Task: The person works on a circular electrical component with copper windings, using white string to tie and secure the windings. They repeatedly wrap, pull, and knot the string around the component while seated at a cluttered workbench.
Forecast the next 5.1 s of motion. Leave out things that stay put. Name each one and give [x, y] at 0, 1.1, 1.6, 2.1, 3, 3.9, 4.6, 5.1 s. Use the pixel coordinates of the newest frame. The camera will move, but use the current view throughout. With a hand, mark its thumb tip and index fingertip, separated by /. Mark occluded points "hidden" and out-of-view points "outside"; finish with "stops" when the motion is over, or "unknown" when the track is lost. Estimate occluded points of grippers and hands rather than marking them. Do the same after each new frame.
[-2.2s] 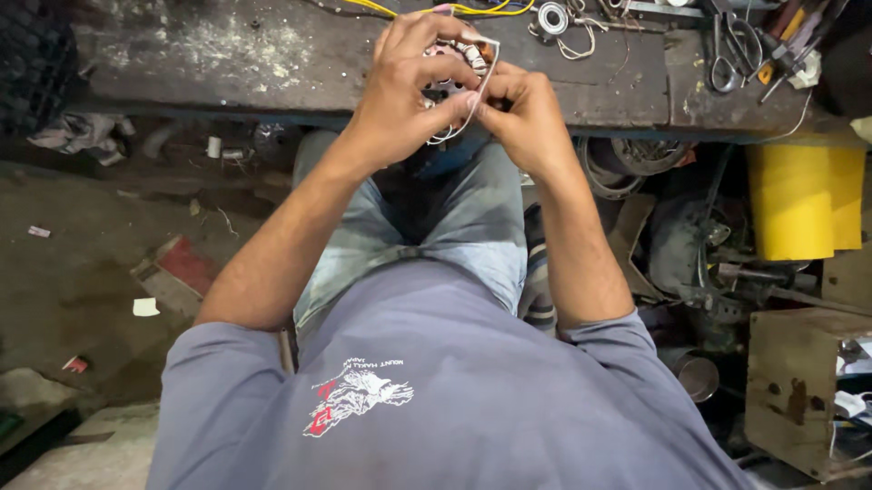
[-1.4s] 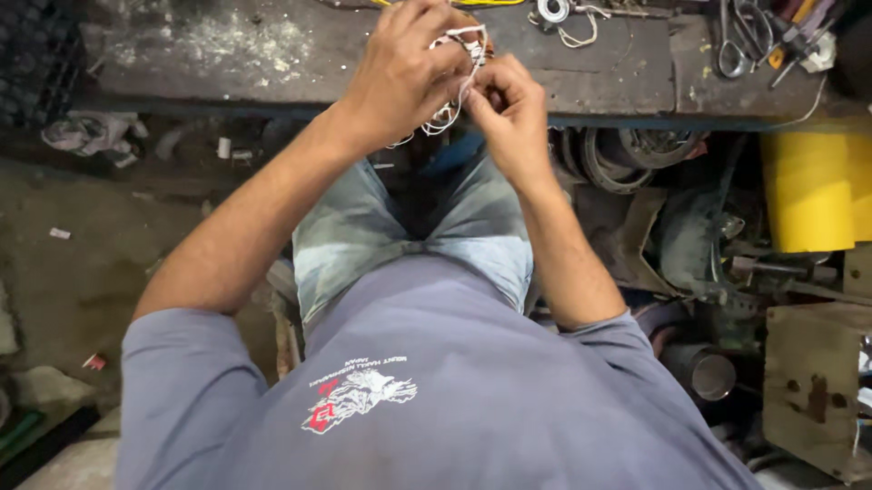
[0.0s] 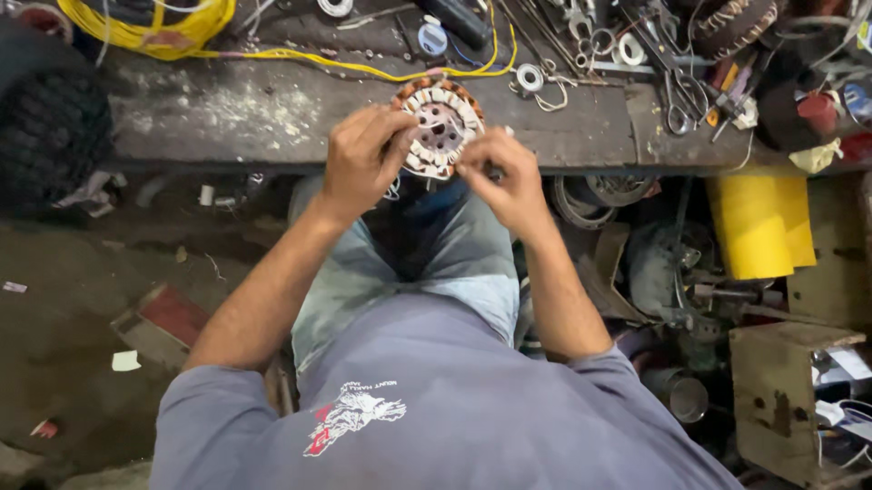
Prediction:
circular stator with copper windings: [437, 129] [455, 119] [447, 125] [446, 123] [421, 124] [426, 125] stops
white binding string: [425, 127] [452, 170] [457, 145] [460, 141] [451, 135] [450, 132] [451, 133] [461, 149]
left hand: [414, 130]/[409, 123] [419, 126]/[430, 106] [397, 126]/[408, 107] [410, 128]/[416, 103] [432, 153]/[422, 144] [431, 158]/[421, 152] [432, 159]/[421, 153] [441, 177]/[440, 159]
right hand: [463, 173]/[467, 167] [495, 163]/[496, 162] [477, 165]/[484, 162] [475, 161]/[480, 160] [454, 143]/[455, 137] [451, 137]/[454, 136] [454, 145]/[458, 141] [454, 154]/[460, 151]

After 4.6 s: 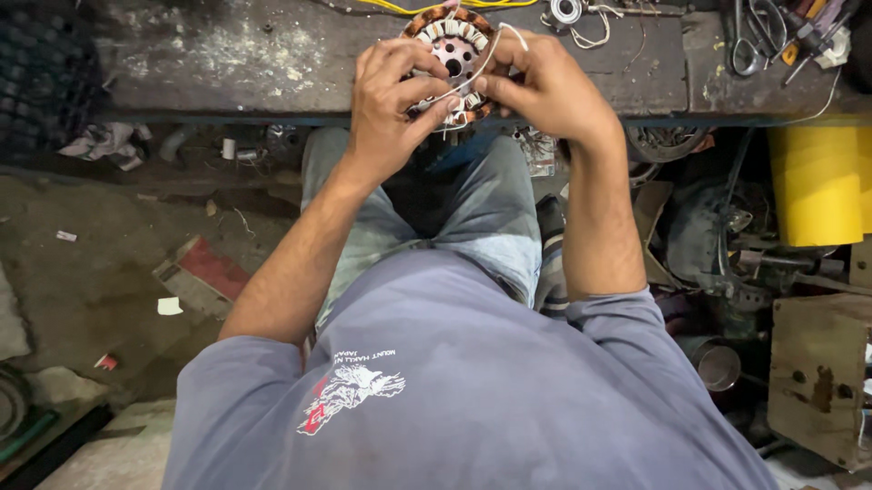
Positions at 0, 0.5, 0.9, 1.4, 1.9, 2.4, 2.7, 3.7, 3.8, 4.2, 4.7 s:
white binding string: [477, 73] [488, 92] [488, 98] [462, 121] [476, 124] [491, 118] [481, 111] [505, 162] [507, 160] [509, 143] [452, 117]
left hand: [455, 104]/[442, 96] [464, 125]/[463, 104] [462, 125]/[464, 105] [458, 129]/[461, 97] [466, 127]/[462, 99] [461, 126]/[457, 114] [472, 123]/[468, 108] [482, 134]/[475, 139] [483, 132]/[475, 140] [471, 122]/[468, 126] [410, 62]/[405, 62]
right hand: [481, 87]/[485, 83] [479, 98]/[486, 94] [483, 102]/[480, 93] [490, 108]/[487, 98] [493, 86]/[486, 80] [494, 98]/[497, 93] [494, 102]/[495, 95] [502, 127]/[509, 119] [505, 126]/[521, 115] [514, 109]/[521, 102] [490, 85]/[495, 77]

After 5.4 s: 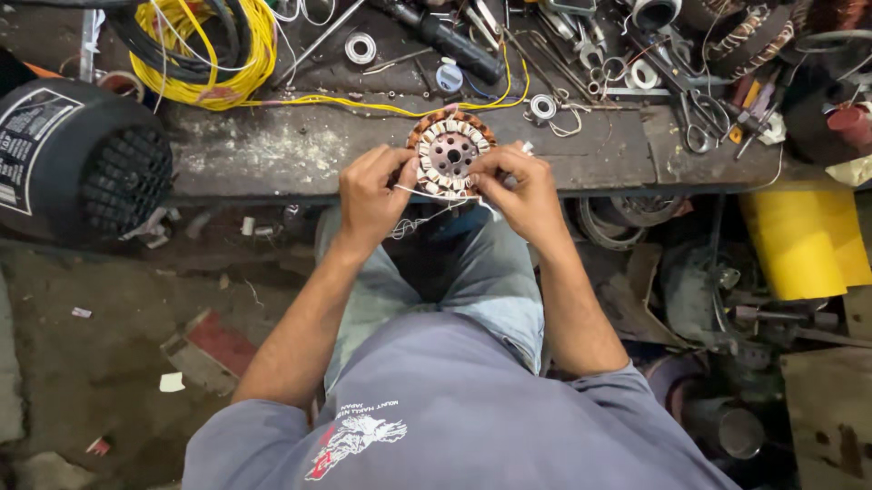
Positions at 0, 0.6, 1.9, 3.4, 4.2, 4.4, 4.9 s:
white binding string: [443, 199] [453, 174] [440, 181] [470, 184] [445, 187] [438, 205] [441, 208]
left hand: [416, 160]/[411, 158] [411, 159]/[405, 159] [414, 168]/[407, 165] [468, 174]/[468, 165] [444, 171]/[461, 153] [439, 162]/[440, 150] [397, 169]/[401, 135]
right hand: [477, 179]/[477, 172] [482, 178]/[477, 170] [465, 191]/[466, 179] [450, 211]/[442, 212] [454, 210]/[454, 216] [463, 217]/[464, 223] [523, 256]/[528, 261]

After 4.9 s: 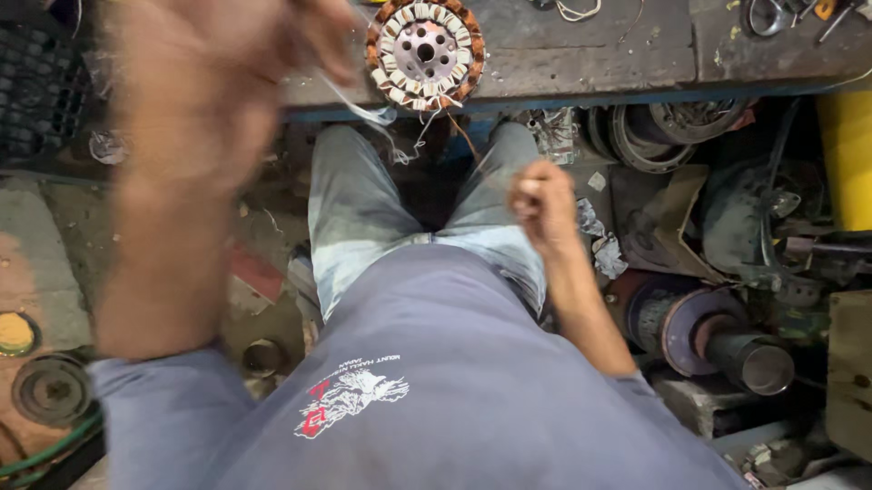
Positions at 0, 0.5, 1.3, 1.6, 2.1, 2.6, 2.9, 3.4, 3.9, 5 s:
circular stator with copper windings: [425, 53] [425, 53] [425, 53] [425, 53] [430, 67] [440, 73] [438, 52] [446, 48] stops
white binding string: [381, 122] [309, 198] [295, 144] [418, 140] [430, 142] [439, 135] [425, 129] [426, 131] [429, 129] [405, 125]
left hand: [310, 68]/[313, 17] [193, 104]/[182, 65] [400, 84]/[397, 41] [454, 113]/[452, 91] [452, 93]/[445, 89] [453, 96]/[456, 79] [463, 62]/[449, 47] [430, 109]/[433, 84] [437, 110]/[435, 82] [487, 12]/[476, 24]
right hand: [527, 183]/[533, 189] [481, 139]/[462, 149] [460, 144]/[467, 174] [459, 152]/[462, 181] [458, 165]/[463, 197] [442, 179]/[448, 205] [471, 156]/[469, 169] [466, 138]/[450, 155] [476, 134]/[465, 155] [472, 123]/[487, 140]

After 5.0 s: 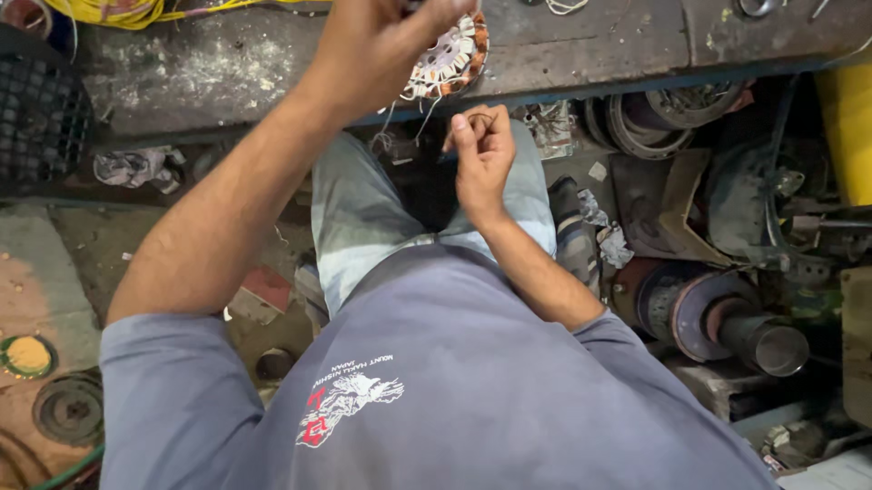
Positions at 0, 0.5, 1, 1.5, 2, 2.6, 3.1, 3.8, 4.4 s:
white binding string: [388, 125] [373, 135] [360, 144] [428, 108] [461, 86] [452, 134] [531, 156] [483, 188] [462, 136]
right hand: [458, 121]/[475, 137] [447, 113]/[463, 109] [451, 106]/[457, 102] [446, 112]/[452, 104] [446, 109]/[442, 123] [462, 172]/[463, 177] [624, 228]/[629, 234] [561, 201]/[577, 203] [558, 141]/[493, 171]

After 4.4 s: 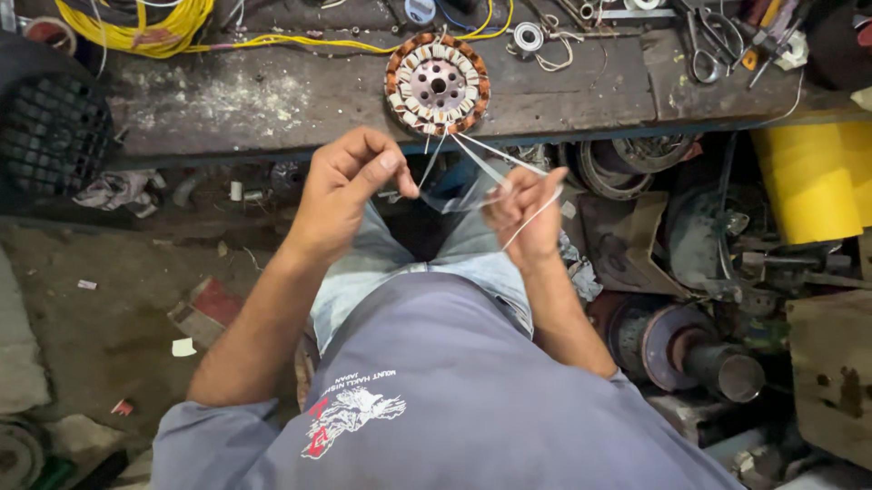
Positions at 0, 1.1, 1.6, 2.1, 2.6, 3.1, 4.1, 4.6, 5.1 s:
white binding string: [484, 163] [507, 191] [513, 207] [483, 195] [432, 157] [417, 189] [512, 175] [530, 184] [519, 190]
left hand: [391, 161]/[398, 167] [447, 166]/[439, 153] [414, 183]/[411, 185] [368, 215]/[374, 216] [406, 166]/[413, 172] [375, 316]/[371, 317] [365, 107]/[350, 62] [413, 129]/[431, 92] unknown
right hand: [560, 172]/[503, 196] [606, 229]/[595, 260] [646, 287]/[631, 300] [597, 246]/[603, 241] [458, 186]/[451, 191] [494, 166]/[479, 182] [575, 222]/[570, 247] [621, 245]/[610, 259] [595, 256]/[588, 269]

